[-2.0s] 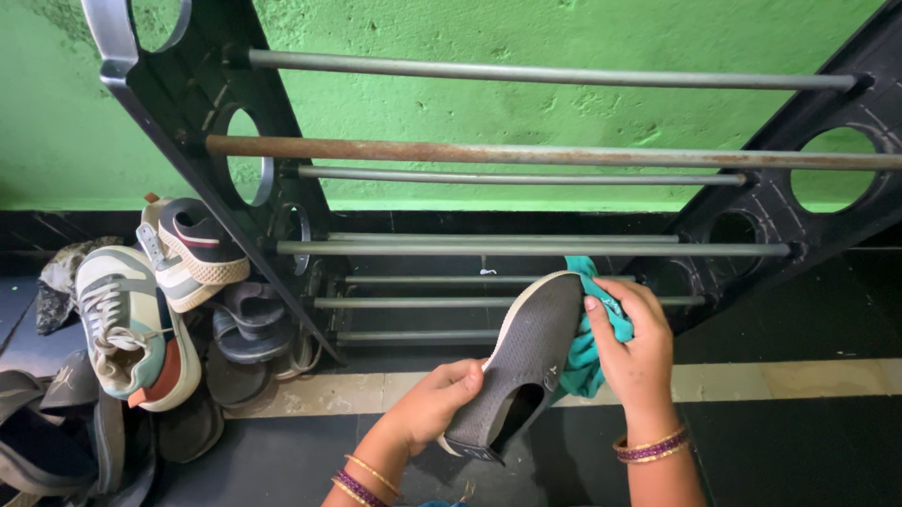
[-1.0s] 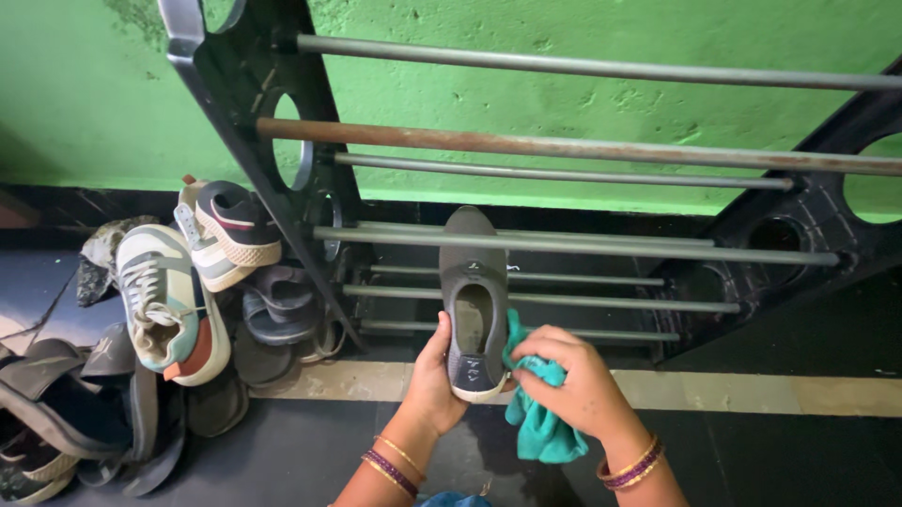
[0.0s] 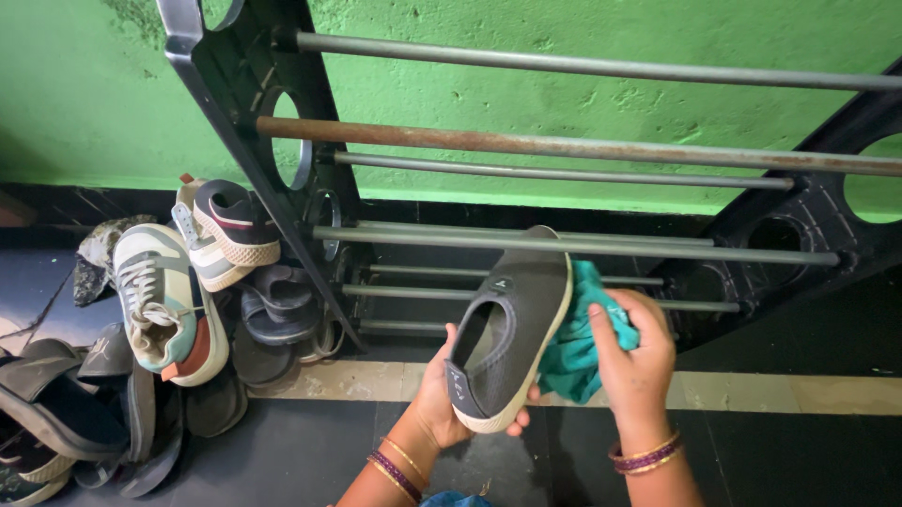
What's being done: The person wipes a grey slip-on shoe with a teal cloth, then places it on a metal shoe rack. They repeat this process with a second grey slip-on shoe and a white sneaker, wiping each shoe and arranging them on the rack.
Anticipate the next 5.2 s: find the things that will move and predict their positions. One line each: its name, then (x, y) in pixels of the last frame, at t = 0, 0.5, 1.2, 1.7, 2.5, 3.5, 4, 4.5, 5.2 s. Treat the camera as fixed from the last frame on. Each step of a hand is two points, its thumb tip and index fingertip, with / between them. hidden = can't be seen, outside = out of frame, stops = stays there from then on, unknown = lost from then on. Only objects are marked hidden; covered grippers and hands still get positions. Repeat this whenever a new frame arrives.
grey slip-on shoe: (513, 330) (503, 329) (535, 352) (549, 361) (525, 341) (523, 339) stops
teal cloth: (581, 335) (560, 362) (610, 346) (643, 326) (606, 340) (605, 336) (602, 338) (604, 337) (590, 340)
left hand: (444, 319)/(532, 349) (446, 320)/(525, 346) (474, 331)/(553, 381) (476, 333)/(563, 399) (454, 323)/(549, 370) (450, 321)/(551, 363) (450, 321)/(548, 365) (446, 321)/(548, 360) (492, 338)/(536, 349)
right hand: (594, 309)/(601, 297) (560, 326)/(563, 312) (619, 302)/(624, 294) (646, 295)/(653, 287) (605, 309)/(615, 298) (611, 308)/(616, 292) (605, 317)/(612, 301) (609, 316)/(614, 300) (579, 340)/(614, 307)

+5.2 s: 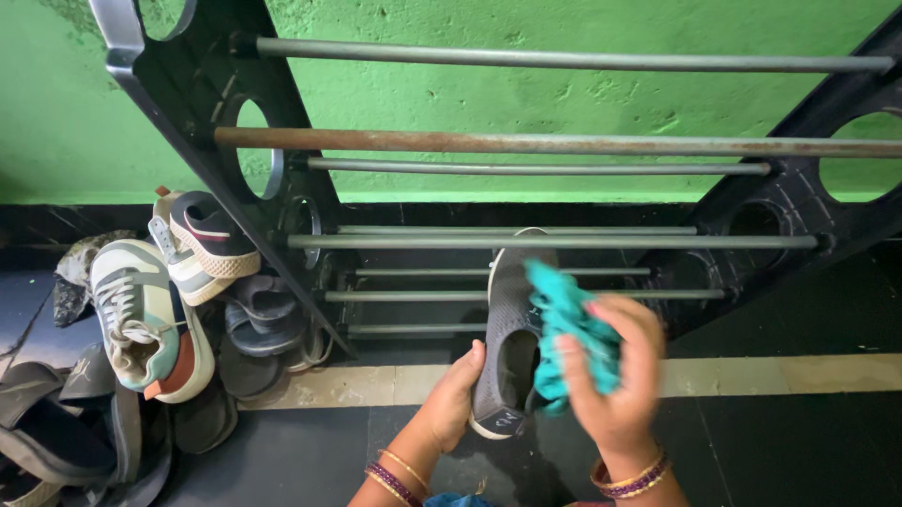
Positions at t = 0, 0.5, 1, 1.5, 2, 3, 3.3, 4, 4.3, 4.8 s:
grey slip-on shoe: (510, 332) (513, 334) (556, 299) (531, 326) (532, 333) (528, 324) (549, 312) (537, 320) (522, 324) (503, 315)
teal cloth: (571, 338) (559, 315) (510, 334) (601, 298) (575, 339) (605, 292) (497, 344) (596, 392) (519, 430) (519, 430)
left hand: (477, 339)/(523, 348) (501, 354)/(512, 326) (511, 384)/(500, 339) (514, 384)/(485, 312) (513, 386)/(500, 339) (498, 372)/(481, 334) (495, 366)/(468, 328) (499, 374)/(455, 312) (478, 350)/(510, 344) (480, 353)/(505, 339)
right hand: (560, 339)/(594, 304) (556, 316)/(558, 284) (506, 383)/(492, 352) (594, 315)/(592, 292) (591, 318)/(590, 295) (591, 320)/(588, 296) (485, 397)/(476, 367) (580, 346)/(582, 324) (545, 393)/(548, 321) (513, 356)/(539, 296)

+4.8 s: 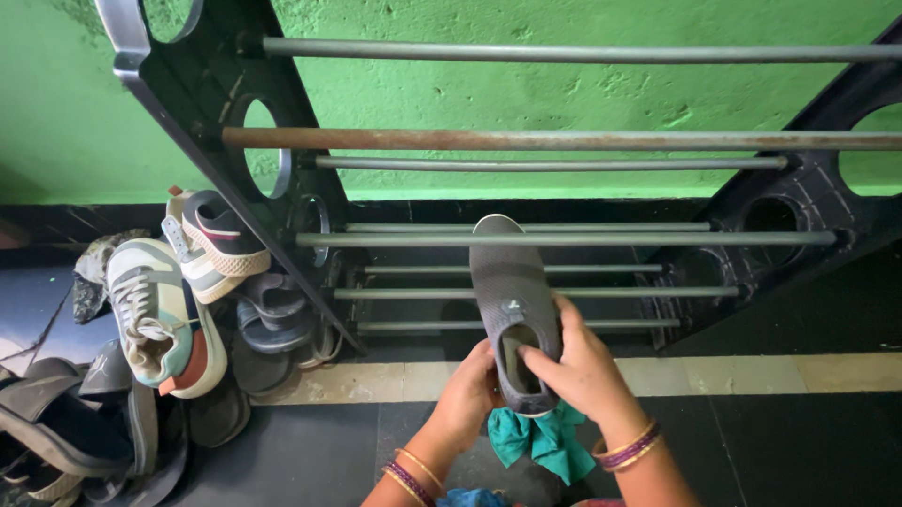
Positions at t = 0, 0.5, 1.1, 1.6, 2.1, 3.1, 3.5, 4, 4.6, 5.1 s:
grey slip-on shoe: (513, 310) (518, 307) (514, 372) (513, 318) (493, 310) (406, 281) (405, 282) (409, 294) (296, 425) (296, 425)
teal cloth: (541, 439) (541, 439) (541, 439) (541, 439) (541, 439) (541, 439) (541, 439) (499, 399) (338, 409) (109, 425)
left hand: (490, 348)/(515, 334) (493, 352)/(520, 334) (543, 421)/(518, 401) (520, 385)/(487, 333) (509, 386)/(475, 325) (422, 348)/(392, 303) (426, 347)/(396, 300) (416, 346)/(382, 296) (395, 406)/(395, 320) (217, 309)/(215, 293)
right hand: (523, 352)/(550, 291) (515, 354)/(560, 287) (543, 377)/(524, 336) (523, 322)/(532, 305) (497, 366)/(506, 313) (418, 341)/(430, 313) (417, 346)/(428, 316) (506, 378)/(525, 336) (418, 318)/(431, 299) (281, 376)/(302, 339)

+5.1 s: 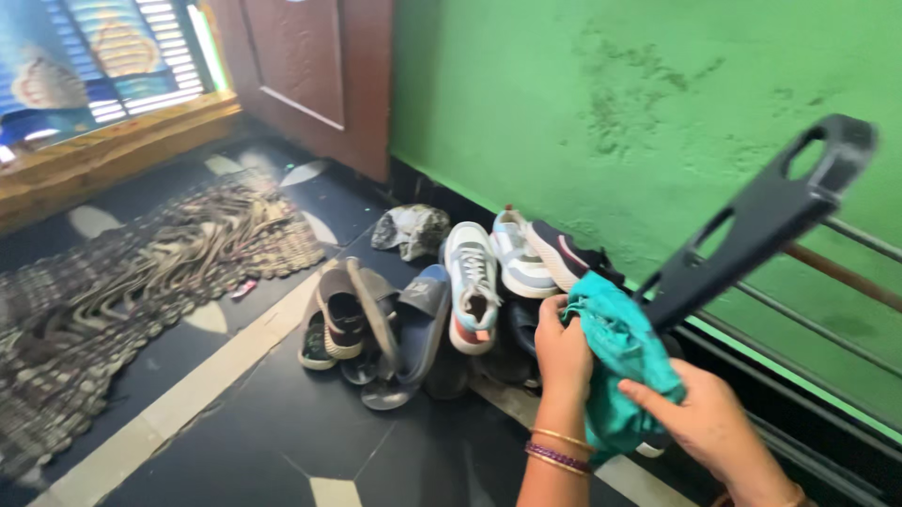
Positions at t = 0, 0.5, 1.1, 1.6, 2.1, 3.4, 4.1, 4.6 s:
teal cloth: (620, 359) (605, 317) (612, 347) (567, 341) (598, 378) hidden outside outside
grey slip-on shoe with green-marked heel: (316, 341) (316, 341) (316, 341) (316, 341) hidden outside (864, 410) (811, 419)
left hand: (579, 312)/(575, 299) (530, 296)/(531, 295) (536, 292)/(526, 290) (349, 313)/(345, 306) (324, 343)/(324, 336) outside (805, 405)/(830, 409) (766, 401)/(792, 392)
right hand: (623, 389)/(633, 372) (643, 319)/(643, 275) (650, 291)/(653, 290) (610, 313)/(629, 280) (620, 348)/(648, 319) outside outside (837, 386)/(854, 350)

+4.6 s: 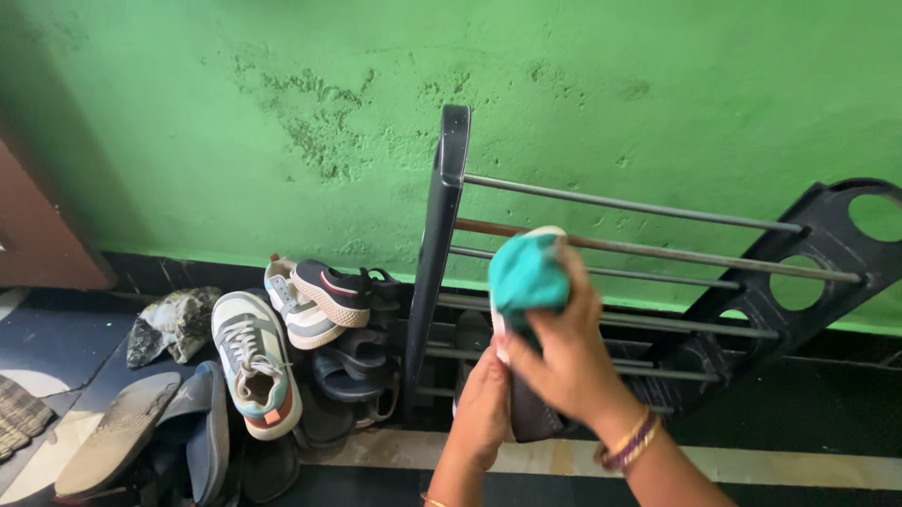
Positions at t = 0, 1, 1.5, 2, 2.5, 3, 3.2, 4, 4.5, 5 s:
teal cloth: (527, 279) (600, 342) (602, 347) (592, 250) (549, 336) (612, 275) (551, 352) (545, 314) (626, 322) (687, 409)
grey slip-on shoe with green-marked heel: (533, 352) (547, 351) (537, 338) (558, 363) (561, 336) (567, 350) (571, 321) (547, 327) (576, 355) (634, 389)
left hand: (496, 358)/(520, 337) (501, 375)/(542, 362) (488, 359)/(541, 357) (529, 374)/(556, 367) (555, 400)/(545, 346) (570, 406)/(543, 326) (569, 395)/(563, 334) (555, 395)/(526, 331) (585, 413)/(551, 331) (616, 421)/(610, 391)
right hand: (505, 336)/(509, 303) (589, 308)/(570, 290) (584, 326)/(583, 312) (571, 259)/(577, 237) (557, 370)/(542, 349) (598, 278)/(600, 260) (558, 389)/(558, 372) (558, 346)/(552, 329) (613, 295)/(618, 276) (690, 364)/(687, 348)

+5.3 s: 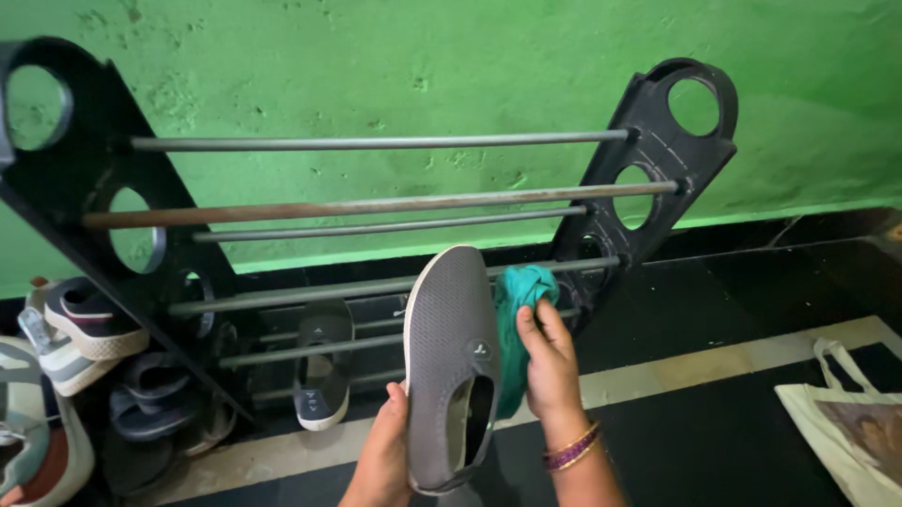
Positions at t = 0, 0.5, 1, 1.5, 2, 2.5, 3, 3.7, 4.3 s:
teal cloth: (520, 321) (531, 318) (505, 347) (494, 360) (561, 315) (443, 390) (538, 345) (476, 356) (496, 333)
grey slip-on shoe with green-marked heel: (451, 366) (465, 375) (442, 371) (431, 365) (481, 374) (357, 348) (440, 357) (435, 358) (464, 378)
left hand: (392, 385)/(444, 375) (405, 382)/(484, 408) (413, 387)/(479, 418) (404, 383)/(460, 398) (423, 381)/(480, 396) (363, 373)/(411, 387) (385, 367)/(460, 370) (393, 372)/(430, 357) (456, 402)/(444, 363)
right hand: (527, 311)/(516, 289) (535, 316)/(521, 298) (506, 335)/(496, 321) (491, 345)/(489, 335) (557, 315)/(556, 299) (440, 395)/(436, 382) (579, 313)/(556, 284) (480, 355)/(463, 334) (485, 345)/(485, 344)

